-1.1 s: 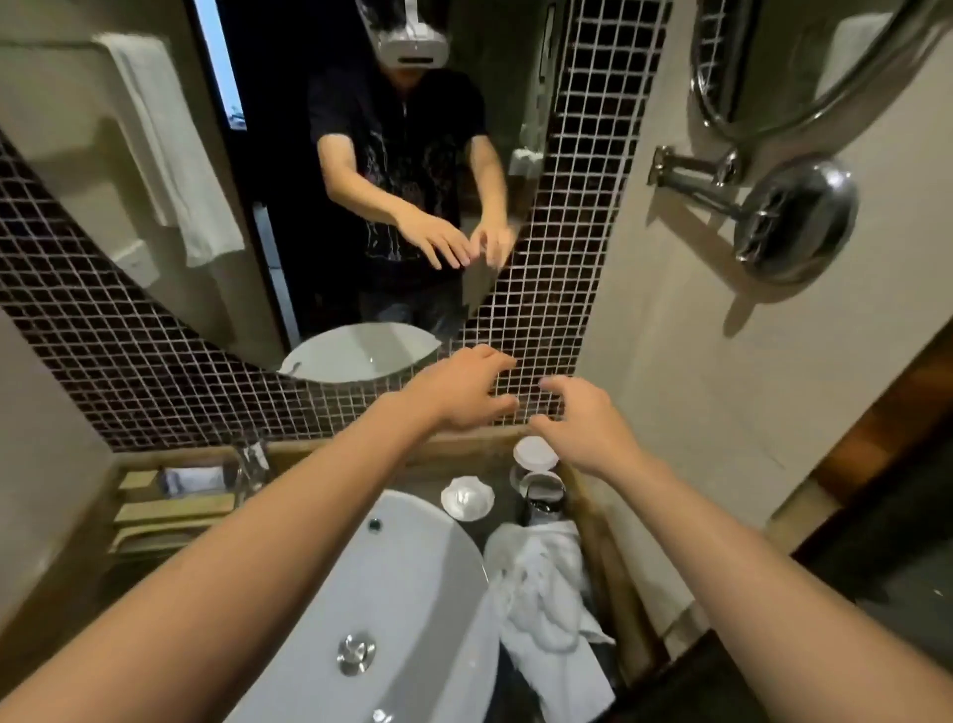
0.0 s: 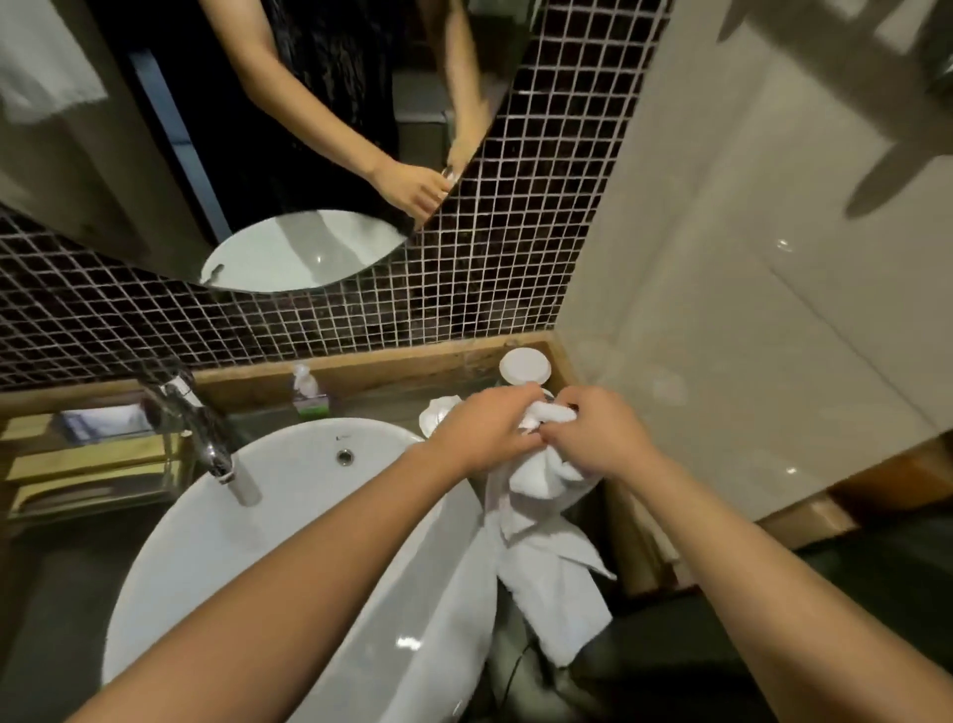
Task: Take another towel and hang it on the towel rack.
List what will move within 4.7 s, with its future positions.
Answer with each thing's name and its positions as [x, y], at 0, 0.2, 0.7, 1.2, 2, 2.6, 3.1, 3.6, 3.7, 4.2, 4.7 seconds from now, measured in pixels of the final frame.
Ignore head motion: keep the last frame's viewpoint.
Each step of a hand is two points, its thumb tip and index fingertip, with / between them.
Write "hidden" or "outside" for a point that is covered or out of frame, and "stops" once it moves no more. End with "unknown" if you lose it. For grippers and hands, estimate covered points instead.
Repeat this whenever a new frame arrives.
white hand towel: [546, 534] [539, 496] [271, 537] hidden hidden hidden hidden hidden hidden hidden hidden
left hand: [547, 436]/[541, 415] [540, 393]/[519, 375] [368, 133]/[336, 125] [70, 144]/[8, 80] unknown
right hand: [546, 430]/[556, 433] [536, 385]/[543, 369] [417, 170]/[402, 122] outside outside outside outside unknown

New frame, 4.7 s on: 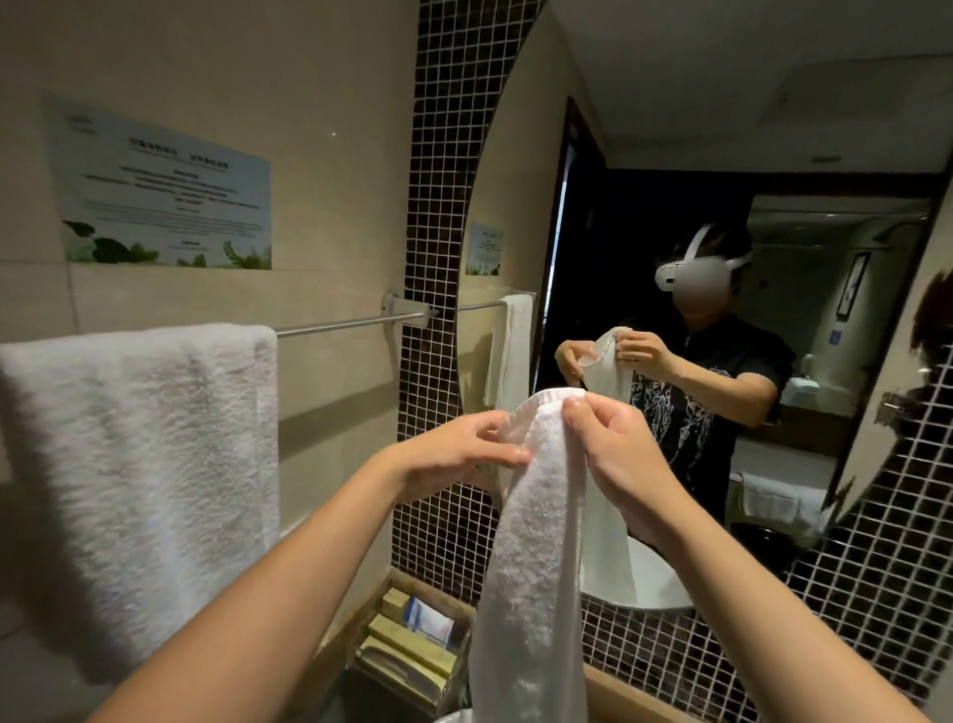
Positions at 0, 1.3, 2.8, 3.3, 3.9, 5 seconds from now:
white hand towel: [532, 574] [366, 413] [363, 399] [363, 433] [367, 434] [332, 421]
left hand: [529, 456]/[531, 445] [333, 264]/[336, 253] [333, 274]/[318, 274] [338, 316]/[325, 329] [334, 332]/[308, 328] [288, 340]/[264, 336]
right hand: [564, 396]/[536, 417] [403, 250]/[391, 244] [370, 298]/[375, 310] [386, 357]/[386, 370] [371, 317]/[387, 319] [359, 324]/[365, 302]

